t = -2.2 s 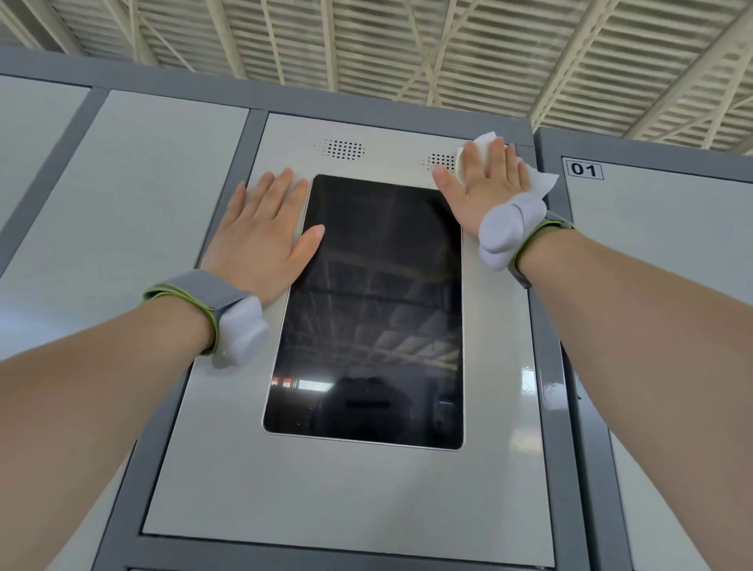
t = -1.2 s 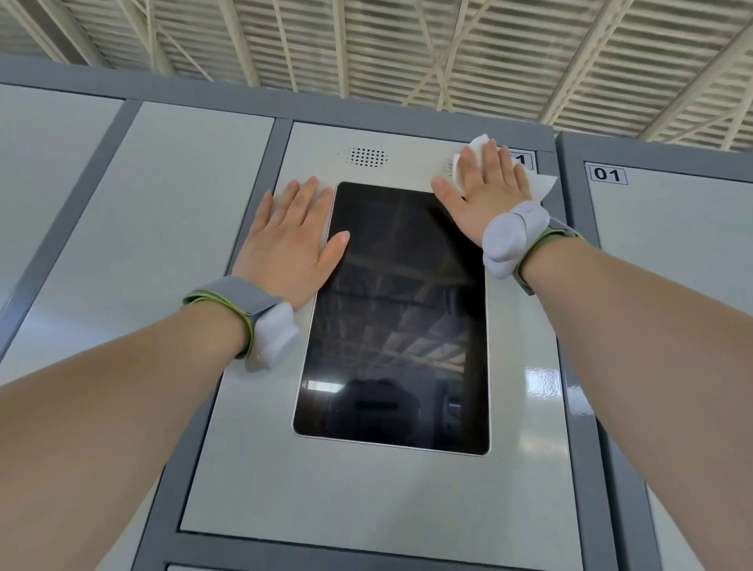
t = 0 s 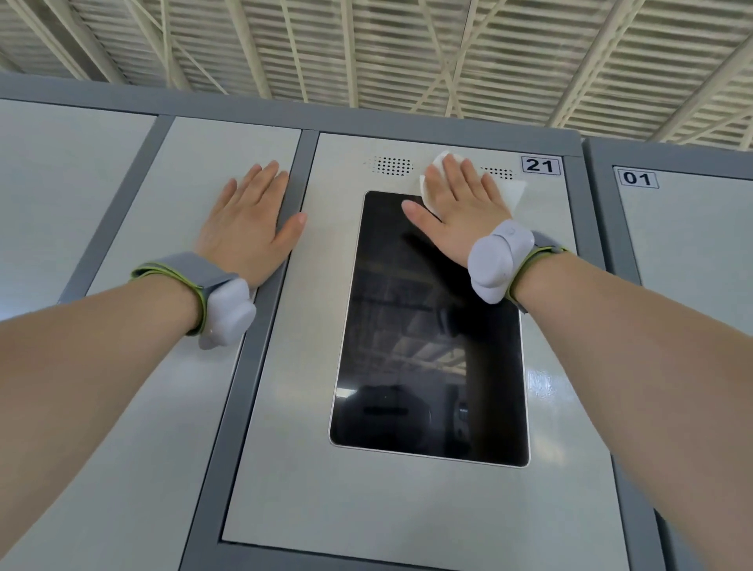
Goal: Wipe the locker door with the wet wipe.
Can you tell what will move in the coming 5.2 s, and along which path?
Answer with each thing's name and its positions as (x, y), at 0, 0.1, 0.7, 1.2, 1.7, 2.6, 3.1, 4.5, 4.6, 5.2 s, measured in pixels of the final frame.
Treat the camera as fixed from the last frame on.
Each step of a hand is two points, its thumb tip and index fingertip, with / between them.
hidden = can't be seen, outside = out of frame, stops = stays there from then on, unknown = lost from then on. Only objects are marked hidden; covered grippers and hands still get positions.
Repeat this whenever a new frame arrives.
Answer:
white wet wipe: (467, 187) (465, 188) (451, 181) (423, 186) (391, 187) (376, 165) (376, 159) (320, 182) (320, 198) (326, 222)
left hand: (297, 209)/(280, 169) (293, 211)/(276, 174) (295, 218)/(277, 175) (295, 217)/(277, 176) (281, 208)/(269, 172) (243, 218)/(225, 175) (243, 217)/(227, 177) (232, 221)/(226, 175) (232, 221)/(225, 176) (222, 224)/(227, 181)
right hand: (408, 206)/(431, 163) (412, 209)/(429, 167) (400, 199)/(414, 161) (373, 210)/(390, 165) (339, 210)/(357, 169) (322, 184)/(340, 143) (315, 172)/(345, 139) (277, 215)/(281, 170) (284, 236)/(281, 187) (290, 259)/(283, 207)

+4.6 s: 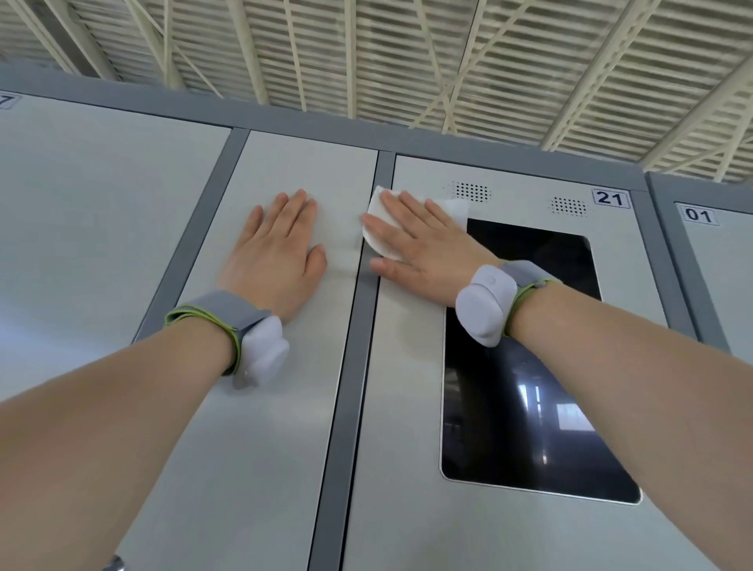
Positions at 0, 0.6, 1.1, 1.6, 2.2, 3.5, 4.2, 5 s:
white wet wipe: (407, 221) (417, 246) (433, 261) (468, 266) (490, 262) (506, 266) (543, 258) (568, 267)
left hand: (314, 240)/(307, 193) (311, 243)/(307, 198) (308, 235)/(306, 201) (359, 263)/(343, 223) (383, 286)/(355, 233) (383, 291)/(355, 237) (387, 293)/(364, 240) (382, 293)/(362, 241)
right hand: (371, 257)/(363, 207) (381, 282)/(369, 229) (389, 298)/(387, 243) (431, 302)/(426, 245) (434, 291)/(455, 257) (460, 294)/(469, 241) (487, 272)/(503, 230) (520, 282)/(531, 239)

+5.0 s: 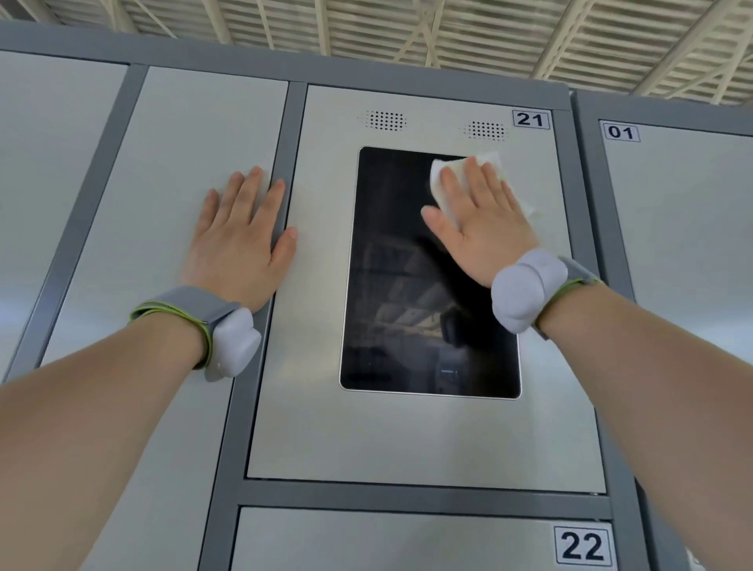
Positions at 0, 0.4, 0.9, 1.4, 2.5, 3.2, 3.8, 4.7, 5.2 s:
white wet wipe: (475, 192) (478, 213) (494, 218) (520, 236) (557, 279) (528, 257) (490, 240) (458, 223) (442, 224)
left hand: (289, 228)/(273, 179) (292, 229)/(272, 181) (286, 226)/(272, 178) (299, 273)/(266, 221) (304, 289)/(268, 236) (304, 292)/(268, 241) (307, 295)/(271, 242) (305, 296)/(277, 246) (303, 296)/(278, 247)
right hand: (426, 209)/(445, 166) (427, 236)/(444, 187) (439, 241)/(461, 191) (462, 260)/(489, 206) (497, 301)/(514, 240) (464, 271)/(495, 222) (423, 261)/(459, 209) (400, 244)/(430, 194) (387, 243)/(412, 195)

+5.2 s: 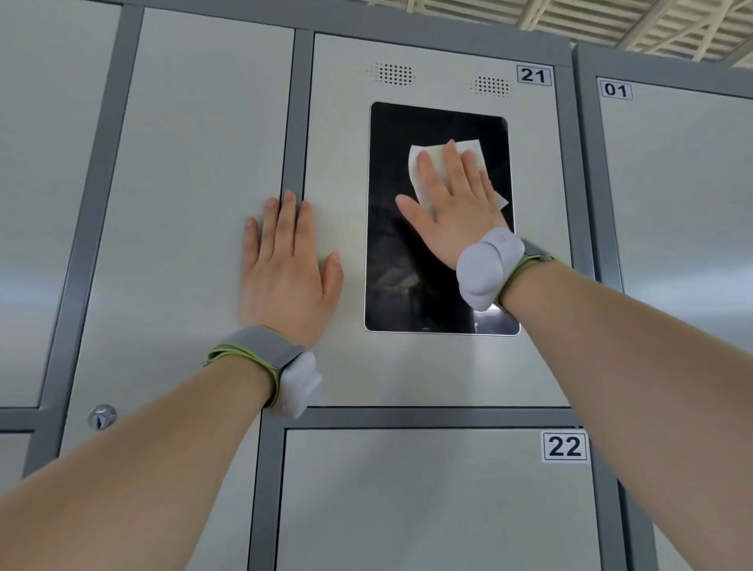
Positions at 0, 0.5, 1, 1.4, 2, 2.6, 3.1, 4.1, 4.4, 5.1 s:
white wet wipe: (452, 180) (441, 183) (422, 189) (379, 204) (360, 204) (332, 202) (335, 189) (328, 261) (365, 212) (385, 217)
left hand: (328, 249)/(297, 204) (289, 234)/(266, 182) (237, 234)/(213, 183) (236, 236)/(213, 183) (233, 235)/(213, 183) (233, 237)/(213, 182) (230, 237)/(211, 183) (230, 237)/(213, 188) (233, 239)/(213, 189) (236, 241)/(216, 191)
right hand: (401, 199)/(422, 152) (388, 204)/(413, 155) (370, 218)/(392, 160) (325, 240)/(349, 179) (308, 243)/(327, 182) (278, 248)/(298, 184) (293, 224)/(300, 171) (289, 315)/(294, 252) (326, 244)/(338, 193) (342, 244)/(360, 192)

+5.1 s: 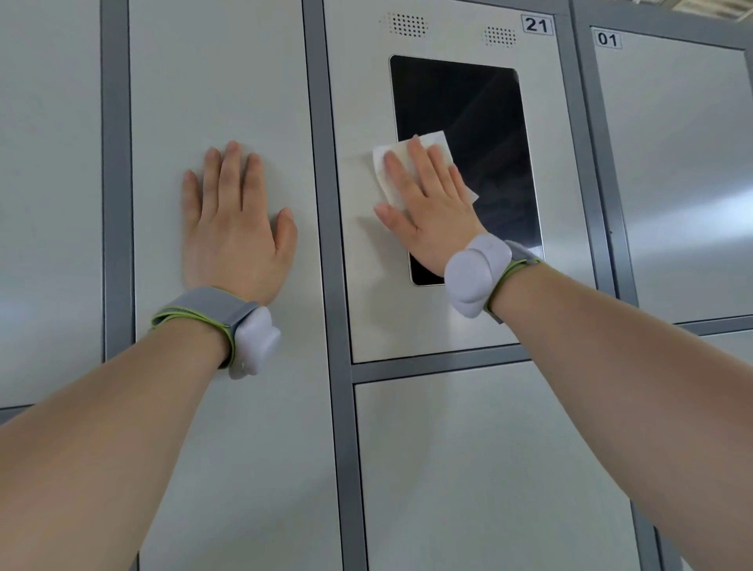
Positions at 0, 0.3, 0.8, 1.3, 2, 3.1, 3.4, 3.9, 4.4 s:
white wet wipe: (419, 174) (423, 227) (446, 201) (472, 177) (475, 190) (493, 235) (510, 193) (520, 200) (524, 235)
left hand: (277, 209)/(243, 159) (274, 207)/(243, 157) (275, 213)/(243, 165) (353, 248)/(305, 200) (348, 265)/(302, 215) stops
right hand: (380, 205)/(390, 151) (392, 277)/(385, 214) (406, 246)/(409, 187) (429, 212)/(442, 154) (445, 230)/(436, 178) (476, 283)/(456, 233) (484, 233)/(471, 181) (498, 236)/(482, 184) (508, 281)/(484, 228)

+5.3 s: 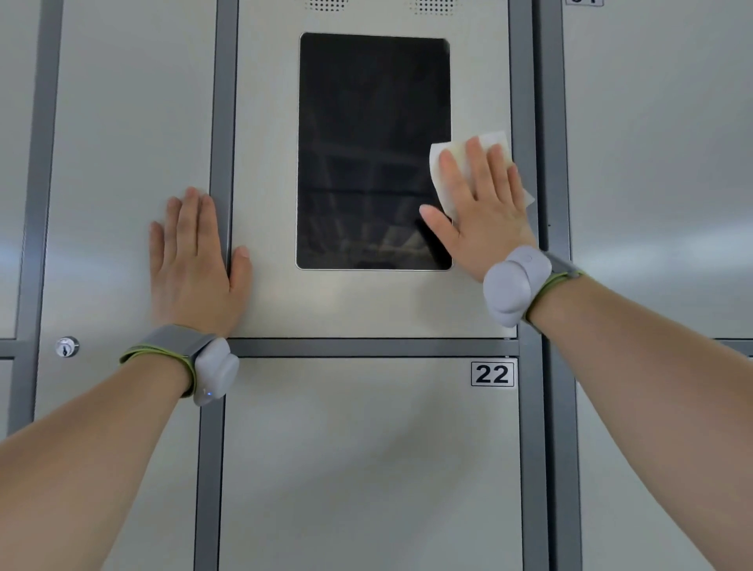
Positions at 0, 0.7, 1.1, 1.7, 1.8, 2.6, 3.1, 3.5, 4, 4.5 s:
white wet wipe: (476, 177) (492, 196) (483, 238) (478, 258) (478, 233) (449, 220) (416, 247) (361, 266) (366, 247) (394, 243)
left hand: (235, 245)/(199, 198) (234, 246)/(199, 198) (234, 246)/(199, 198) (235, 251)/(202, 203) (235, 251)/(203, 204) (236, 256)/(207, 208) (235, 257)/(210, 210) (210, 265)/(197, 214) (136, 270)/(113, 215) (145, 270)/(115, 222)
right hand: (424, 209)/(447, 153) (428, 228)/(461, 173) (428, 277)/(450, 215) (418, 292)/(448, 228) (417, 263)/(452, 204) (384, 246)/(422, 193) (368, 279)/(393, 219) (301, 310)/(337, 249) (295, 284)/(343, 223) (327, 267)/(377, 213)

